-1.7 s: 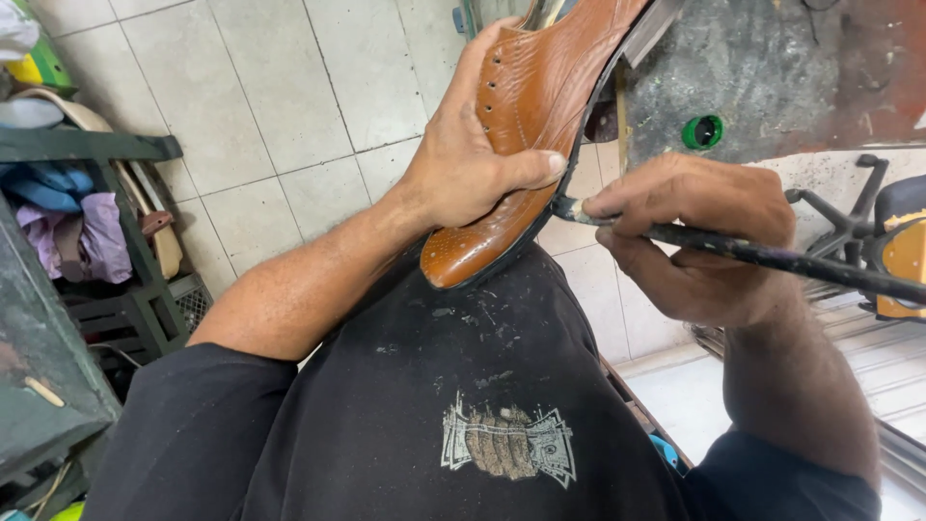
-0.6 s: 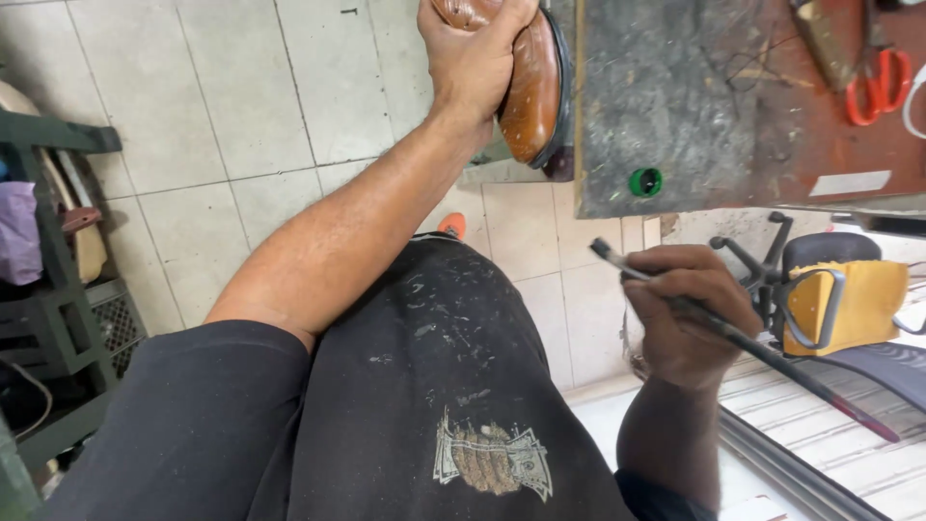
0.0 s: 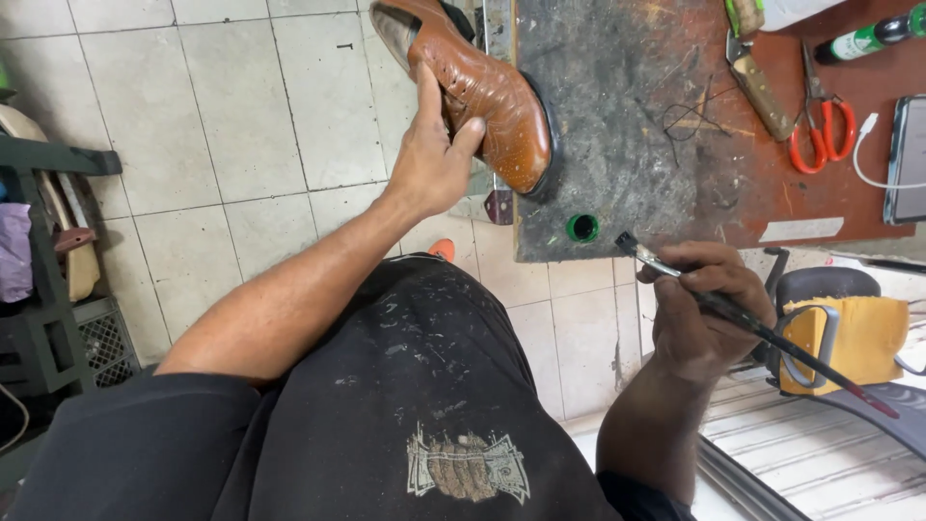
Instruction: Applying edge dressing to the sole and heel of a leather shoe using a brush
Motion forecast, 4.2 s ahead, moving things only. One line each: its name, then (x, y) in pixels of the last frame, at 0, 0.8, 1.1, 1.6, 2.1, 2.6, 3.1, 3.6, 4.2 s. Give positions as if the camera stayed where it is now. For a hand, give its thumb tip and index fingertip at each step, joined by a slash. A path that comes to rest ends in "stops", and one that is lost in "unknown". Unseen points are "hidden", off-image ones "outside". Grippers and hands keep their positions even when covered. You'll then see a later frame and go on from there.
brown leather brogue shoe: (470, 90) (481, 114) (478, 110) stops
long-handled paintbrush with red tip: (752, 323) (765, 164) (739, 130) (744, 113) (739, 131) (733, 87) (718, 175) (745, 112) (737, 136)
left hand: (473, 121)/(420, 54) (508, 176)/(516, 88) (522, 174)/(518, 78) (522, 173)/(519, 78) (520, 171)/(520, 78) (520, 172)/(519, 77) (520, 175)/(518, 76) (513, 179)/(521, 79) (510, 179)/(524, 81)
right hand: (664, 280)/(690, 281) (691, 161)/(719, 153) (665, 131)/(697, 115) (658, 118)/(682, 110) (650, 131)/(651, 150) (656, 94)/(673, 92) (626, 167)/(644, 174) (657, 119)/(679, 112) (638, 146)/(658, 149)

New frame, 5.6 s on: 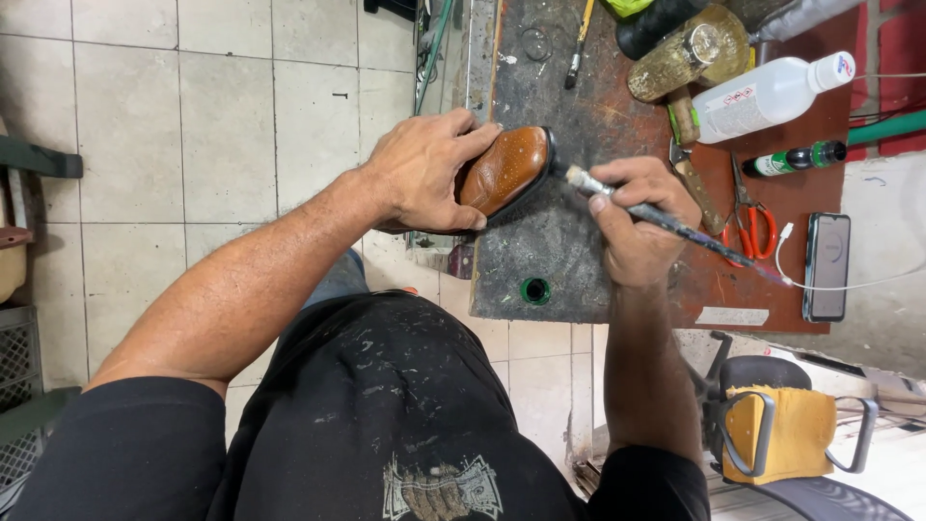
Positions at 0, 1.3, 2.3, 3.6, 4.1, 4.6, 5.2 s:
long-handled paintbrush with red tip: (668, 223) (658, 234) (713, 125) (719, 179) (702, 101) (648, 262) (631, 363)
left hand: (477, 224)/(495, 139) (484, 231)/(497, 134) (480, 230)/(496, 134) (480, 231)/(496, 135) (480, 232)/(495, 137) (480, 232)/(497, 136) (457, 238)/(472, 148)
right hand: (592, 191)/(622, 200) (570, 217)/(575, 226) (613, 112)/(626, 118) (606, 160)/(624, 166) (597, 108)/(612, 112) (566, 216)/(572, 226) (583, 316)/(577, 325)

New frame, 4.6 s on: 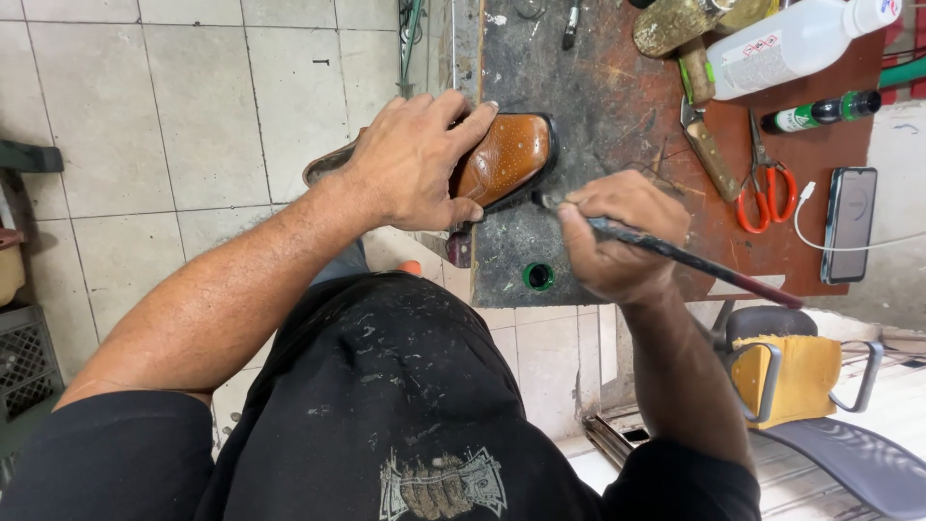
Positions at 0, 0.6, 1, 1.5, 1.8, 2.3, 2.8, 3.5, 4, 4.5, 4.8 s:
brown leather brogue shoe: (457, 168) (454, 176) (363, 230) (301, 261) (212, 276) (134, 332) (222, 346) (279, 350) (286, 355) (279, 380) (279, 386)
long-handled paintbrush with red tip: (663, 249) (645, 355) (625, 361) (658, 377) (497, 405) (432, 410) (546, 388) (622, 348) (572, 426) (625, 373) (619, 363)
left hand: (478, 219)/(490, 112) (454, 227)/(463, 127) (410, 236)/(384, 150) (353, 264)/(363, 140) (262, 316)/(320, 161) (168, 398)/(273, 215) (268, 409)/(355, 231) (325, 419)/(403, 249) (326, 414)/(406, 250) (316, 445)/(400, 278) (311, 455)/(398, 285)
right hand: (571, 202)/(578, 213) (592, 305)/(586, 318) (583, 313)/(573, 325) (596, 319)/(623, 337) (443, 363)/(483, 374) (375, 373)/(406, 392) (482, 350)/(504, 381) (556, 307)/(582, 332) (488, 383)/(509, 413) (560, 339)/(602, 356) (561, 337)/(591, 354)

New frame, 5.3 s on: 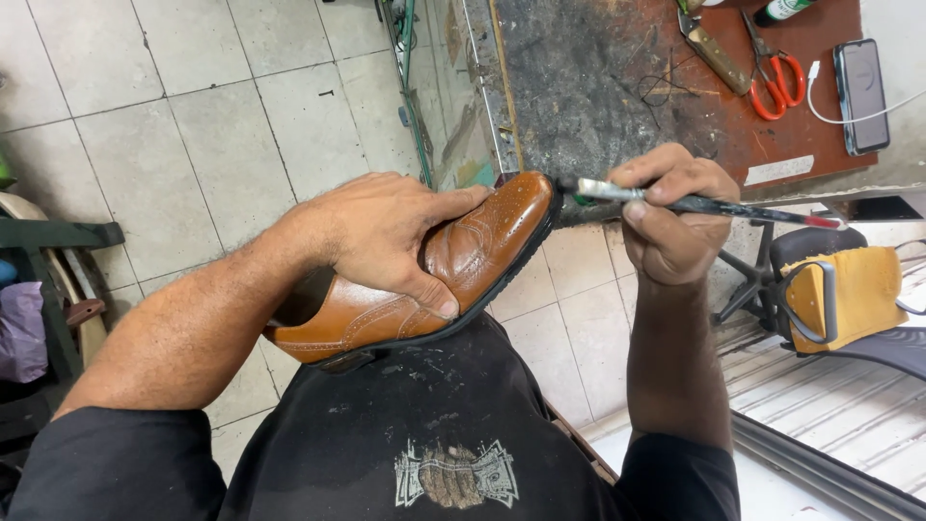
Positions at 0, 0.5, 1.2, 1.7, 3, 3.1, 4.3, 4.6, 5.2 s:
brown leather brogue shoe: (417, 282) (415, 279) (421, 263) (421, 259) (422, 282) (425, 284) (390, 232) (392, 229) (433, 227)
long-handled paintbrush with red tip: (700, 205) (696, 255) (627, 323) (612, 339) (703, 236) (705, 218) (672, 228) (702, 233) (591, 313)
left hand: (458, 316)/(482, 195) (461, 308)/(480, 190) (464, 279)/(489, 193) (464, 270)/(464, 206) (460, 305)/(495, 196) (462, 308)/(494, 196) (418, 206)/(419, 164) (420, 196)/(395, 146) (463, 191)/(440, 132)
right hand: (623, 212)/(658, 204) (607, 250)/(634, 255) (549, 314)/(558, 319) (546, 309)/(547, 329) (627, 207)/(637, 217) (641, 212)/(659, 216) (632, 209)/(625, 212) (640, 198)/(659, 211) (532, 292)/(549, 298)

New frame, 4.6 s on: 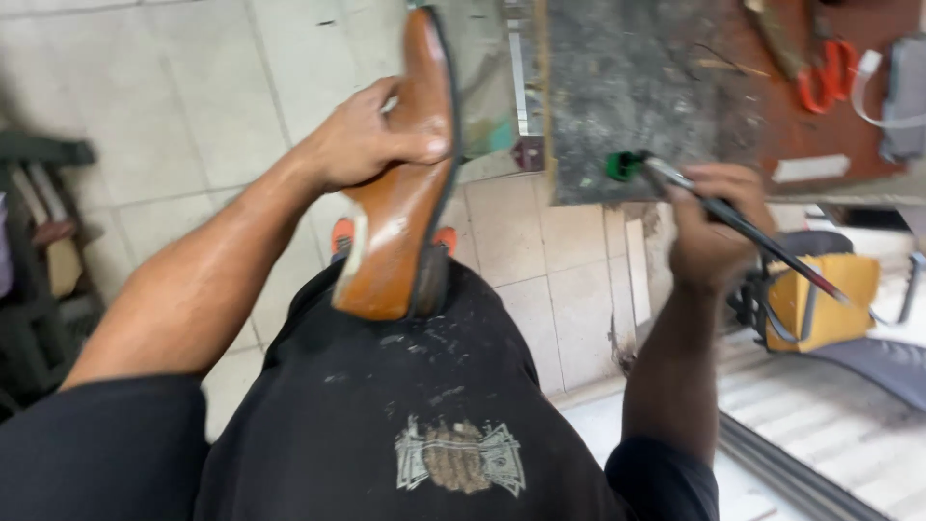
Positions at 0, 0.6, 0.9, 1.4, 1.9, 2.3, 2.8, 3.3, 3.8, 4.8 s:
brown leather brogue shoe: (402, 181) (450, 185) (450, 193) (453, 206) (457, 220) (458, 220) (468, 197) (466, 200) (462, 200) (471, 198)
long-handled paintbrush with red tip: (738, 224) (621, 299) (643, 297) (678, 284) (714, 255) (699, 285) (633, 350) (649, 341) (702, 312) (762, 249)
left hand: (440, 147)/(412, 87) (493, 148)/(469, 76) (493, 159)/(472, 96) (502, 184)/(489, 110) (512, 208)/(508, 123) (515, 208)/(515, 115) (516, 182)/(499, 104) (513, 188)/(496, 99) (512, 197)/(501, 96) (521, 215)/(521, 84)
right hand: (676, 178)/(696, 195) (556, 270)/(577, 278) (580, 261)/(595, 272) (602, 240)/(622, 255) (634, 220)/(654, 232) (602, 252)/(630, 268) (549, 309)/(568, 325) (561, 287)/(578, 302) (602, 253)/(610, 270) (639, 187)/(640, 205)

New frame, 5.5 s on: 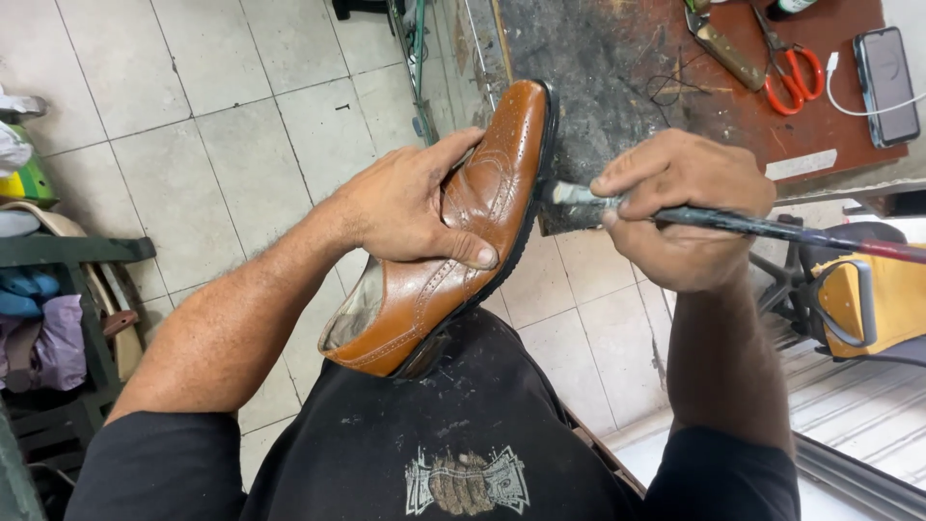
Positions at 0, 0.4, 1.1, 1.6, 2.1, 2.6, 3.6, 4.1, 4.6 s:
brown leather brogue shoe: (449, 246) (450, 253) (460, 218) (456, 224) (453, 231) (456, 235) (472, 233) hidden hidden
long-handled paintbrush with red tip: (741, 224) (736, 160) (636, 329) (649, 331) (651, 329) (708, 291) (775, 128) (753, 273) (700, 232)
left hand: (492, 261)/(488, 138) (494, 267)/(487, 139) (496, 191)/(478, 124) (493, 202)/(469, 133) (491, 211)/(466, 134) (498, 234)/(490, 137) (519, 239)/(506, 122) unknown
right hand: (604, 201)/(621, 216) (634, 142)/(641, 154) (541, 295)/(555, 304) (564, 275)/(568, 293) (560, 275)/(565, 290) (604, 228)/(612, 249) (685, 96)/(690, 106) (679, 228)/(693, 243) (661, 204)/(652, 209)

